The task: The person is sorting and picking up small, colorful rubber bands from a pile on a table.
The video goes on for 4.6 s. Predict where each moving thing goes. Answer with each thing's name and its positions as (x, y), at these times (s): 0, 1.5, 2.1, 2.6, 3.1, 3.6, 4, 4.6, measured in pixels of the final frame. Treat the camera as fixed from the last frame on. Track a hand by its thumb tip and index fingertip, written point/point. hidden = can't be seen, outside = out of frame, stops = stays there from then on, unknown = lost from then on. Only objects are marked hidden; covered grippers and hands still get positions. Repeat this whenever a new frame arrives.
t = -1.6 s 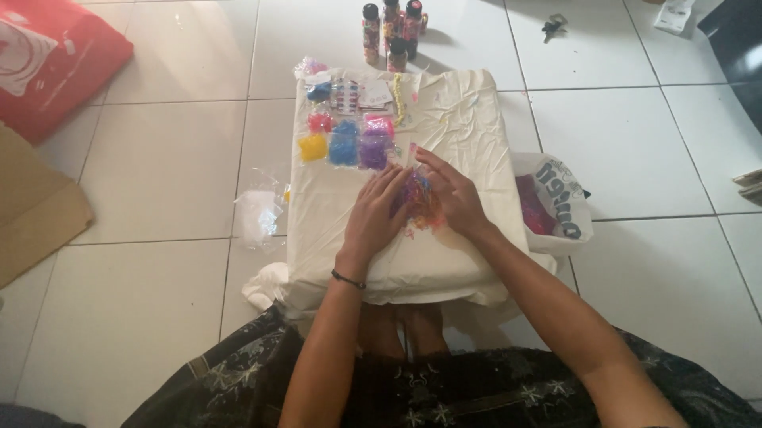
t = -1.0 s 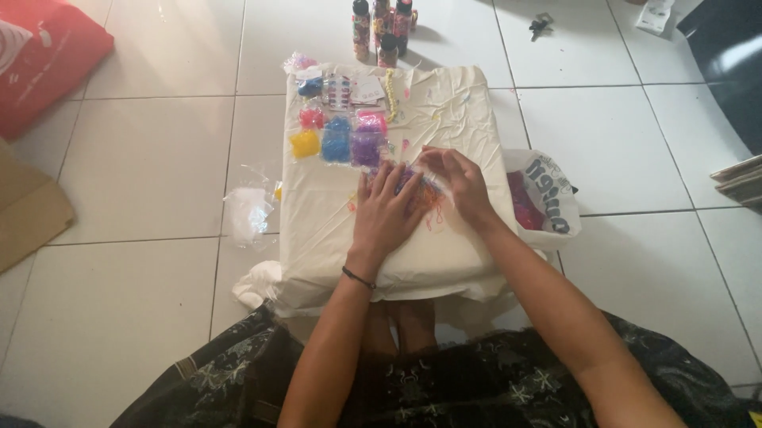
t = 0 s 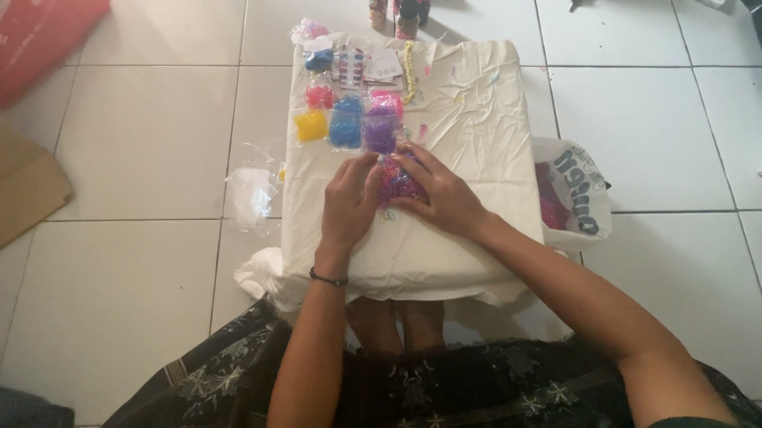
yellow rubber bands: hidden hidden hidden hidden (457, 198) (483, 222) (494, 233) (493, 232)
right hand: (391, 207)/(391, 154) (456, 195)/(457, 191) (483, 218)/(483, 217) (461, 210)/(459, 202) (468, 197)/(466, 194) (492, 215)/(490, 215) (480, 206)/(482, 207) (463, 212)/(464, 210)

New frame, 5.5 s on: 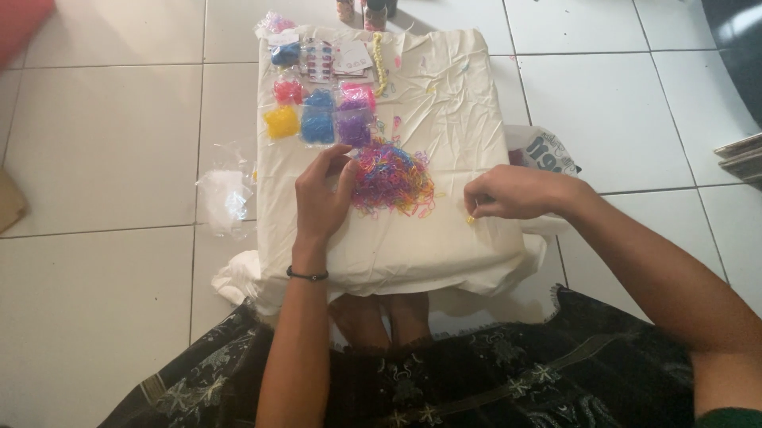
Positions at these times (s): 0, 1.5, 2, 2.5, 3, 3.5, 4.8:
right hand: (478, 211)/(476, 212) (474, 207)/(470, 207) (433, 218)/(437, 211) (450, 206)/(456, 205) (479, 197)/(481, 199) (431, 189)/(432, 180) (461, 185)/(459, 187)

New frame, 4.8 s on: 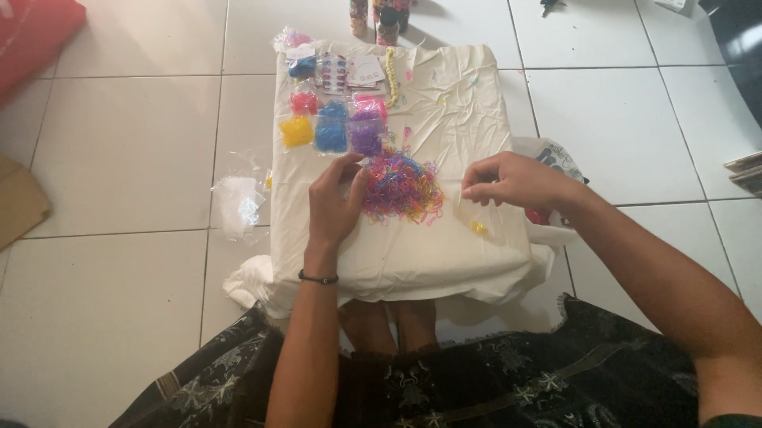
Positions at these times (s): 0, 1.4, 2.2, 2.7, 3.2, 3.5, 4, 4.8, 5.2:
right hand: (469, 194)/(467, 196) (432, 197)/(432, 186) (438, 189)/(439, 185) (473, 217)/(470, 217) (473, 210)/(477, 207) (442, 189)/(443, 182) (432, 190)/(431, 184) (434, 185)/(434, 179) (437, 183)/(435, 178)

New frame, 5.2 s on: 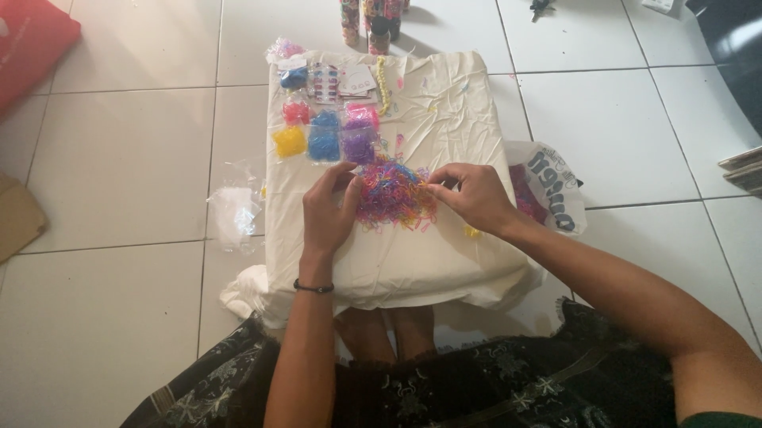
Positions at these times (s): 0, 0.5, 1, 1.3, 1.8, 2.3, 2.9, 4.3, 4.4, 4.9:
right hand: (432, 188)/(430, 182) (435, 189)/(433, 184) (492, 218)/(485, 217) (453, 197)/(449, 192) (433, 200)/(433, 192) (444, 185)/(447, 184) (488, 230)/(485, 225) (418, 195)/(413, 188) (419, 190)/(414, 185) (468, 216)/(465, 213)

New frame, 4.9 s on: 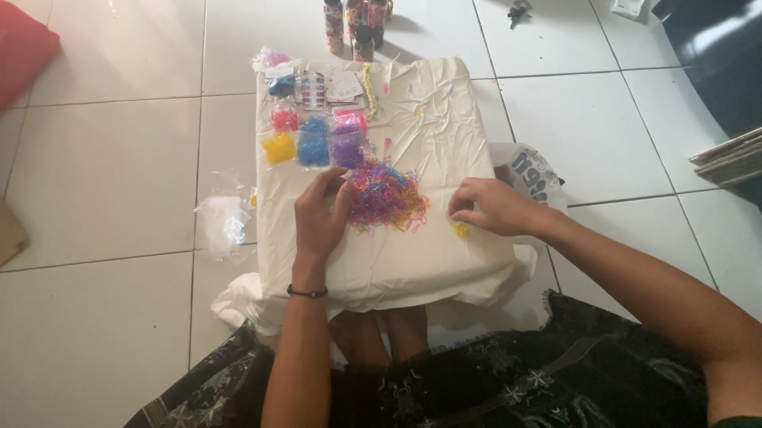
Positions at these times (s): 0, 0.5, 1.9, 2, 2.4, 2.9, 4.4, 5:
right hand: (455, 216)/(453, 213) (434, 216)/(432, 204) (438, 199)/(430, 193) (439, 197)/(431, 192) (464, 213)/(455, 211) (479, 322)/(474, 325) (464, 228)/(466, 223) (426, 193)/(425, 183)

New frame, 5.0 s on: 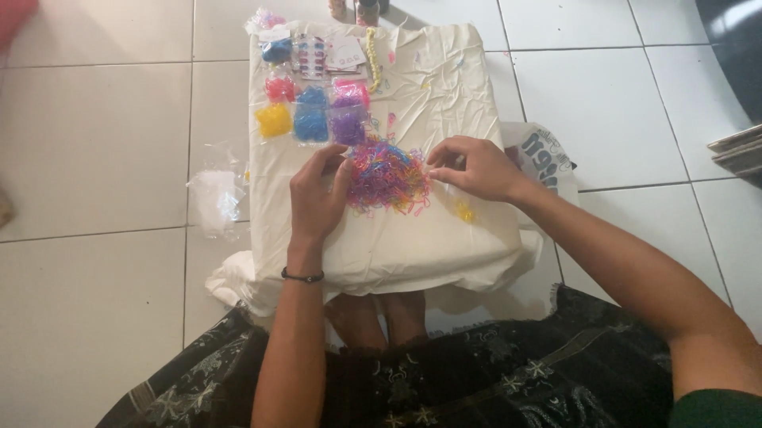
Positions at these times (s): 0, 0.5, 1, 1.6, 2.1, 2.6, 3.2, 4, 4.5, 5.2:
right hand: (431, 174)/(430, 164) (420, 175)/(416, 164) (441, 166)/(439, 162) (452, 185)/(455, 181) (417, 177)/(412, 171) (427, 169)/(426, 166) (464, 182)/(458, 181) (418, 171)/(416, 170) (432, 161)/(429, 161) (474, 201)/(465, 200)

